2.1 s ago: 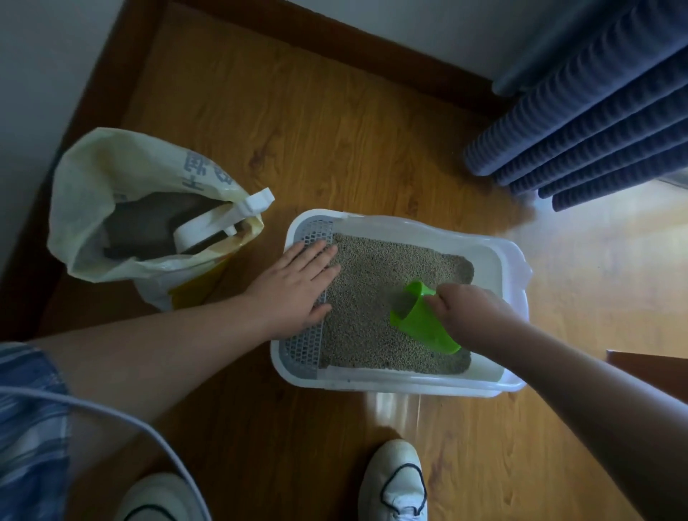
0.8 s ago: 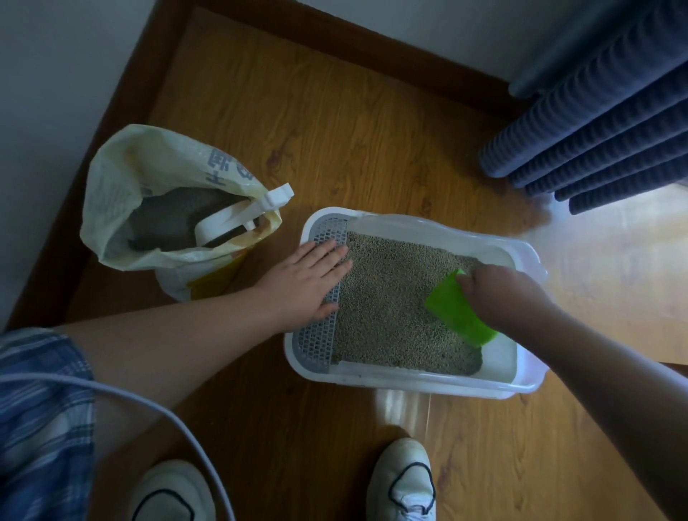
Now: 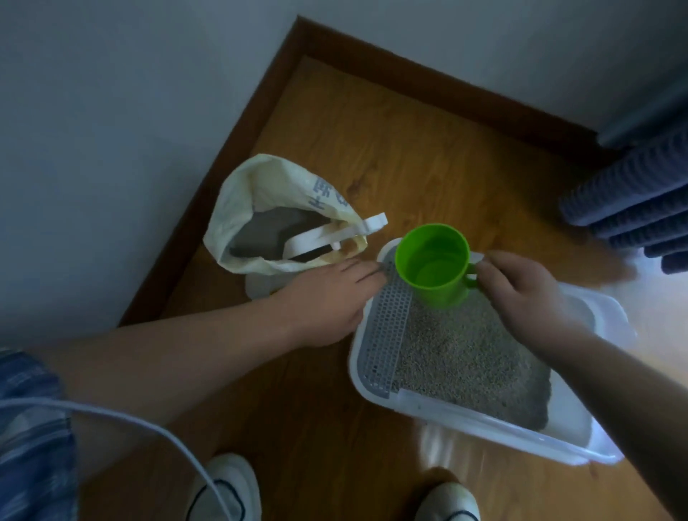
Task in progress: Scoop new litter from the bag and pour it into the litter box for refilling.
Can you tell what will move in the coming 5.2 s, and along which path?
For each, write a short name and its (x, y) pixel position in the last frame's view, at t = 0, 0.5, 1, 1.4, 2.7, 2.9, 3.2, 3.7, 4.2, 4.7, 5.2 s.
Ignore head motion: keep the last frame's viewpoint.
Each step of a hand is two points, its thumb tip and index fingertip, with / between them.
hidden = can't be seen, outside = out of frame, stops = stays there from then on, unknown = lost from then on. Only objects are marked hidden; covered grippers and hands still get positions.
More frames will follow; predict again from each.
green plastic cup: (435, 264) (315, 193) (263, 195) (291, 223) (270, 245) (271, 250) (280, 242) (258, 240) (284, 235) (300, 212) (483, 244)
white and yellow litter bag: (283, 226) (283, 239) (285, 245) (289, 243) (288, 235) (289, 236) (285, 236) (281, 237) (288, 234) (285, 240) (282, 224)
left hand: (364, 301)/(387, 275) (231, 225)/(235, 204) (238, 236)/(218, 217) (239, 240)/(223, 223) (232, 213)/(226, 203) (236, 220)/(225, 207) (221, 220)/(217, 208) (218, 220)/(214, 208) (234, 223)/(227, 217) (236, 218)/(229, 198) (388, 249)/(405, 211)
right hand: (474, 263)/(480, 292) (371, 186)/(404, 225) (283, 194)/(314, 209) (296, 221)/(322, 233) (276, 257)/(289, 246) (272, 263)/(287, 263) (270, 248)/(294, 255) (267, 229)/(279, 248) (313, 221)/(327, 239) (352, 208)/(356, 235) (545, 251)/(539, 288)

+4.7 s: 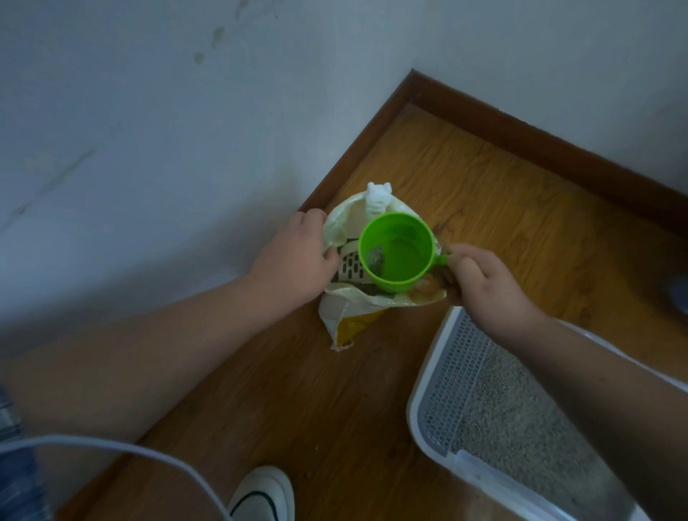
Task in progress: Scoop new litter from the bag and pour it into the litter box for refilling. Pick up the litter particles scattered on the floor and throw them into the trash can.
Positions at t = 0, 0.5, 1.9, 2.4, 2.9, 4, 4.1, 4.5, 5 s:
green plastic cup: (398, 252) (596, 320) (662, 497) (597, 446) (598, 445) (359, 269) stops
left hand: (334, 246)/(330, 227) (480, 303)/(502, 268) (515, 369)/(541, 341) (470, 373)/(489, 339) (456, 394)/(478, 348) (333, 347)/(353, 320) (328, 346)/(349, 321) (359, 356)/(379, 331) (313, 424)/(323, 390)
right hand: (450, 257)/(449, 283) (667, 342)/(654, 381) (673, 453)/outside (589, 396)/(608, 433) (594, 398)/(616, 437) (386, 267)/(400, 282) (394, 276)/(397, 286) (435, 314)/(427, 307) (421, 438)/(413, 413)

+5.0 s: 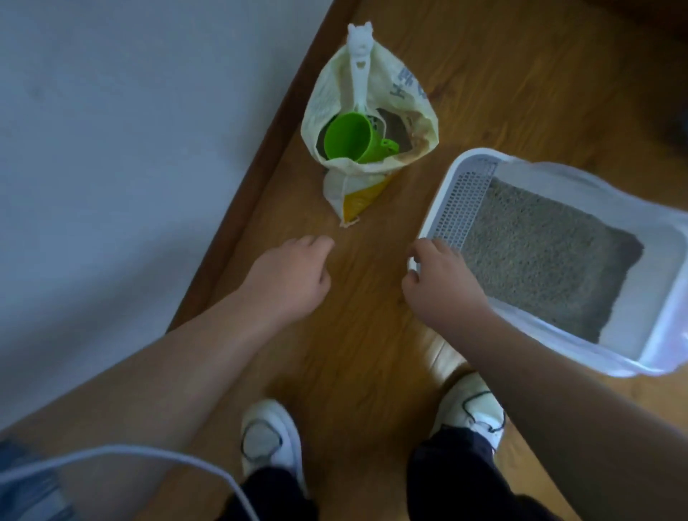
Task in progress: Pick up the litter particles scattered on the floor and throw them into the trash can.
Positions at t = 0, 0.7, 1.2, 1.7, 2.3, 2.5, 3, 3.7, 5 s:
small bunch of gray litter particles: hidden hidden hidden hidden (316, 368) (302, 387) (238, 418) (279, 399) (309, 397)
left hand: (325, 266)/(331, 243) (271, 328)/(281, 303) (283, 326)/(287, 307) (286, 340)/(296, 335) (317, 350)/(322, 362) (298, 366)/(309, 376) (236, 403)/(251, 406) (278, 386)/(294, 392) (302, 383)/(322, 391)
right hand: (413, 268)/(408, 253) (361, 345)/(353, 334) (341, 307)/(344, 299) (337, 305)/(338, 304) (319, 371)/(310, 365) (320, 351)/(316, 346) (300, 355)/(297, 347) (347, 364)/(344, 356) (324, 396)/(326, 395)

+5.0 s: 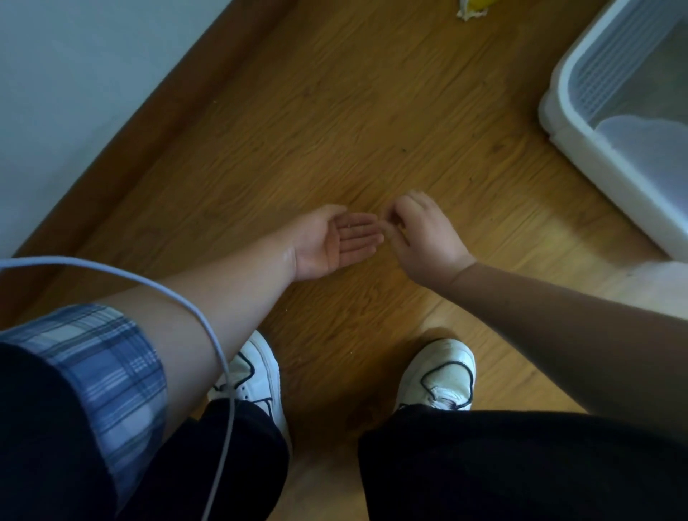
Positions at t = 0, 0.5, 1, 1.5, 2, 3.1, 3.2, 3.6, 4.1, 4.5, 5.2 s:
small bunch of gray litter particles: (350, 231) (381, 216) (385, 213) (396, 204) (389, 200) (385, 191) (388, 192) (404, 186) (401, 164) (382, 173) (354, 168)
left hand: (345, 213)/(373, 226) (378, 200)/(406, 211) (385, 198)/(410, 210) (393, 188)/(420, 198) (386, 184)/(414, 190) (379, 177)/(409, 182) (383, 176)/(408, 183) (397, 173)/(423, 179) (397, 148)/(422, 156) (378, 159)/(401, 165) (345, 155)/(371, 160)
right hand: (384, 223)/(386, 222) (486, 224)/(486, 219) (480, 198)/(481, 188) (476, 180)/(475, 181) (440, 176)/(437, 168) (436, 181)/(431, 173) (469, 176)/(468, 167) (483, 164)/(480, 164) (477, 163)/(473, 115) (469, 191)/(452, 154) (440, 199)/(426, 162)

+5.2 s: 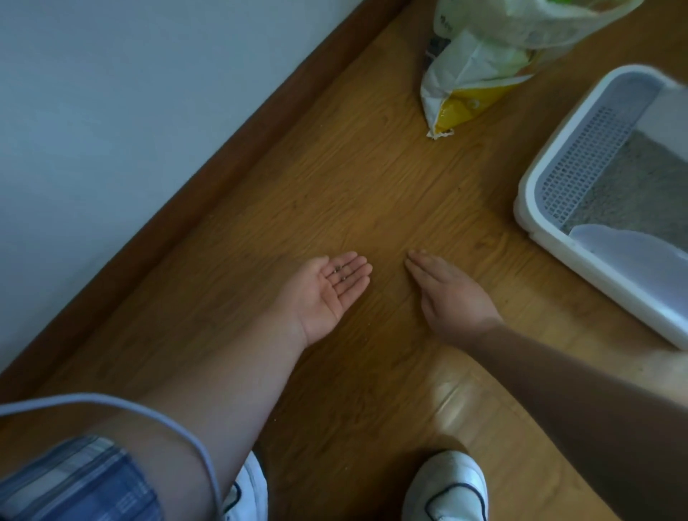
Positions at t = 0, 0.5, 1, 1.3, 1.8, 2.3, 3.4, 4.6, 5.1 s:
small bunch of gray litter particles: (340, 273) (287, 269) (371, 281) (378, 285) (352, 296) (370, 315) (383, 311) (386, 302) (374, 308)
left hand: (330, 262)/(356, 263) (279, 260)/(307, 255) (364, 269)/(390, 271) (372, 275)/(396, 279) (343, 284)/(369, 285) (364, 304)/(388, 307) (374, 298)/(402, 302) (375, 292)/(405, 295) (369, 296)/(393, 299)
right hand: (428, 296)/(411, 260) (338, 265)/(344, 221) (437, 296)/(439, 256) (492, 268)/(484, 243) (435, 289)/(419, 268) (464, 330)/(464, 310) (434, 284)/(427, 278) (445, 289)/(432, 282) (447, 291)/(445, 282)

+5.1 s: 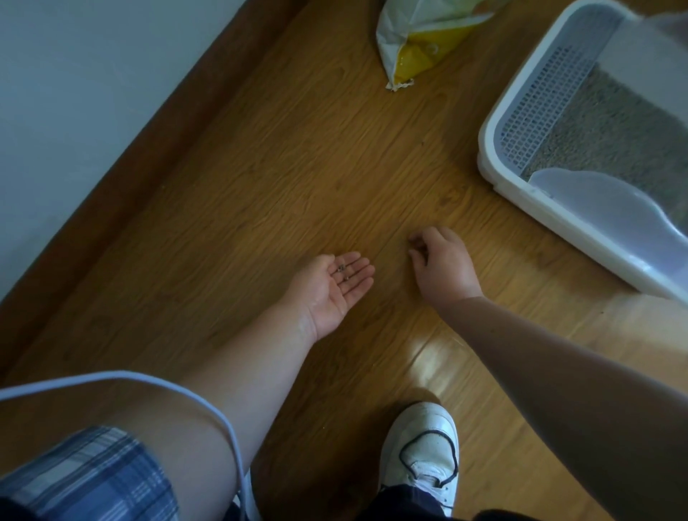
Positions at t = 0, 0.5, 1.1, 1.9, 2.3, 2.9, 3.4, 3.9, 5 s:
small bunch of gray litter particles: (342, 271) (349, 271) (348, 271) (343, 275) (338, 274) (331, 276) (318, 277) (341, 270) (362, 273)
left hand: (336, 259)/(360, 260) (343, 259)/(366, 261) (339, 260)/(365, 262) (334, 261)/(361, 263) (329, 262)/(355, 263) (322, 263)/(349, 264) (309, 265)/(335, 264) (331, 261)/(358, 262) (354, 257)/(379, 258)
right hand: (415, 249)/(412, 240) (404, 241)/(402, 240) (403, 236)/(400, 234) (390, 233)/(390, 226) (383, 228)/(380, 228) (373, 237)/(370, 232) (358, 240)/(359, 240) (425, 253)/(420, 245) (383, 258)/(375, 255)

